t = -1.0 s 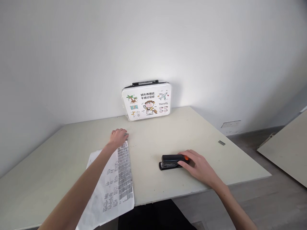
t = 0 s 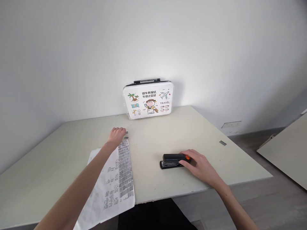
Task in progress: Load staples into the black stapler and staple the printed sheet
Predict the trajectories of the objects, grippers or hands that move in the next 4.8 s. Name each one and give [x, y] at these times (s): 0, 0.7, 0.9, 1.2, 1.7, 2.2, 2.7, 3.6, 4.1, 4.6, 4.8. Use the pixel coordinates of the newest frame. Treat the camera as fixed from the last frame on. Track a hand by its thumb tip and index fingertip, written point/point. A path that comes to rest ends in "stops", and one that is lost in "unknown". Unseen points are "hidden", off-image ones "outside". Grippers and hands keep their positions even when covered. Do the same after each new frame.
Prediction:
silver staple strip: hidden [145, 144] [148, 153] [147, 160] [148, 161] [149, 162] [150, 163] [156, 163] hidden hidden hidden
left hand: [128, 133]/[126, 135] [143, 146]/[146, 142] [146, 152]/[154, 151] [158, 160]/[157, 160] [159, 166]/[158, 165] [144, 164]/[147, 163] [151, 166]/[155, 156] [158, 166]/[161, 160] [162, 167]/[160, 167] [165, 168]/[160, 164] [141, 176]/[142, 163]
right hand: [182, 160]/[179, 157] [187, 154]/[180, 155] [187, 153]/[180, 155] [186, 153]/[180, 156] [183, 158]/[180, 156] [183, 158]/[180, 157] [183, 158]/[180, 158] [183, 157]/[180, 157] [182, 161]/[180, 158] stops

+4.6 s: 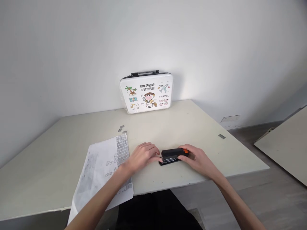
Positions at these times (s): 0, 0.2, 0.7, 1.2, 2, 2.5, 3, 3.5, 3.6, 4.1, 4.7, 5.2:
black stapler: [174, 156] [173, 156] [174, 156] [174, 158] [175, 160] [171, 162] [168, 163] [167, 164] [167, 164] [166, 164] [185, 156] [181, 161]
printed paper sheet: [104, 173] [104, 173] [117, 174] [132, 164] [137, 159] [140, 156] stops
left hand: [163, 161]/[158, 157] [138, 170]/[139, 157] [137, 205]/[135, 172] [155, 188]/[152, 161] [164, 177]/[164, 160] [172, 174]/[165, 151] [173, 172]/[166, 148] stops
right hand: [180, 155]/[178, 152] [179, 155]/[178, 152] [180, 155]/[178, 153] [179, 157]/[178, 156] [175, 153]/[173, 150] [163, 147]/[161, 150] [159, 149]/[156, 151] [158, 152]/[156, 154] [157, 152]/[156, 154] [158, 151]/[155, 147] [157, 151]/[153, 145] [183, 150]/[184, 160]

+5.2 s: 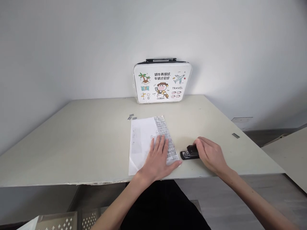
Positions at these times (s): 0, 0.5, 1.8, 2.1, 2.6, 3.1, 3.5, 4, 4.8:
black stapler: [193, 153] [214, 155] [176, 125] [165, 123] [158, 128] [156, 128] [157, 124] [152, 129] [159, 125]
printed paper sheet: [151, 143] [156, 144] [209, 135] stops
left hand: [182, 163]/[170, 138] [147, 171]/[148, 148] [188, 143]/[190, 138] [143, 123]/[144, 123] [141, 122]/[143, 124] [130, 117]/[133, 120] [132, 117]/[142, 122] [136, 121]/[145, 124] [150, 131]/[152, 130]
right hand: [197, 142]/[195, 152] [212, 158]/[213, 154] [174, 128]/[176, 126] [163, 125]/[164, 124] [170, 121]/[164, 124] [163, 125]/[162, 127] [165, 130]/[159, 127] [161, 131]/[153, 134] [162, 128]/[161, 126]

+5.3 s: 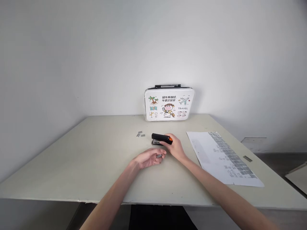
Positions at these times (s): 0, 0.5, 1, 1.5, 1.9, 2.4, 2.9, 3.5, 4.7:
black stapler: [162, 139] [137, 139] [140, 136] stops
silver staple strip: [159, 156] [157, 154] [155, 149] [164, 148] [219, 139] [229, 143] [241, 148] stops
left hand: [163, 154]/[165, 154] [161, 151]/[161, 151] [150, 138]/[160, 142] [153, 138]/[159, 139] [153, 139]/[153, 136] [151, 139]/[151, 138] [154, 141]/[152, 145] [142, 143]/[144, 143] [149, 145]/[152, 147]
right hand: [161, 141]/[164, 138] [138, 141]/[139, 136] [157, 151]/[157, 150] [165, 150]/[164, 149] [219, 140]/[220, 140] [236, 147]/[239, 147] [195, 174]/[193, 178] [196, 174]/[195, 179] [216, 176]/[215, 163]

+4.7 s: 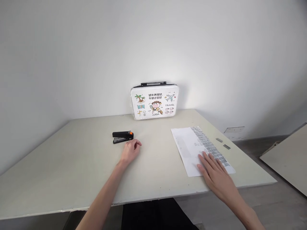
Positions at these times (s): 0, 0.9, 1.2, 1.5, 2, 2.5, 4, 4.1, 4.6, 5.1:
black stapler: [123, 137] [123, 137] [123, 137] [123, 137] [123, 137] [123, 137] [123, 137] [123, 137] [125, 135] [161, 148]
printed paper sheet: [199, 150] [147, 182] [120, 183] [108, 182] [105, 179] stops
left hand: [137, 145]/[140, 147] [149, 164]/[153, 153] [129, 162]/[134, 154] [122, 161]/[125, 152] [86, 148]/[89, 148] [97, 155]/[92, 162] [98, 156]/[92, 163] [99, 154]/[93, 161] [123, 135]/[121, 134] [158, 151]/[155, 146]
right hand: [199, 168]/[198, 156] [196, 171]/[191, 166] [198, 160]/[194, 159] [197, 161]/[193, 162] stops

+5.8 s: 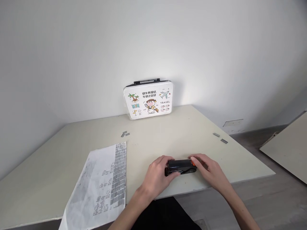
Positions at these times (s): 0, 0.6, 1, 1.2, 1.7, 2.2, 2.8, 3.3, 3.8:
small pile of staple strips: [125, 134] [125, 134] [125, 134] [125, 134] [128, 135] stops
left hand: [179, 174]/[176, 163] [159, 176]/[158, 174] [128, 138]/[127, 134] [128, 135]/[127, 131] [129, 137]/[130, 136] [129, 137]/[130, 138] [131, 138]/[132, 139] [130, 136]/[132, 136] [130, 134]/[129, 138]
right hand: [193, 159]/[190, 160] [187, 169]/[186, 162] stops

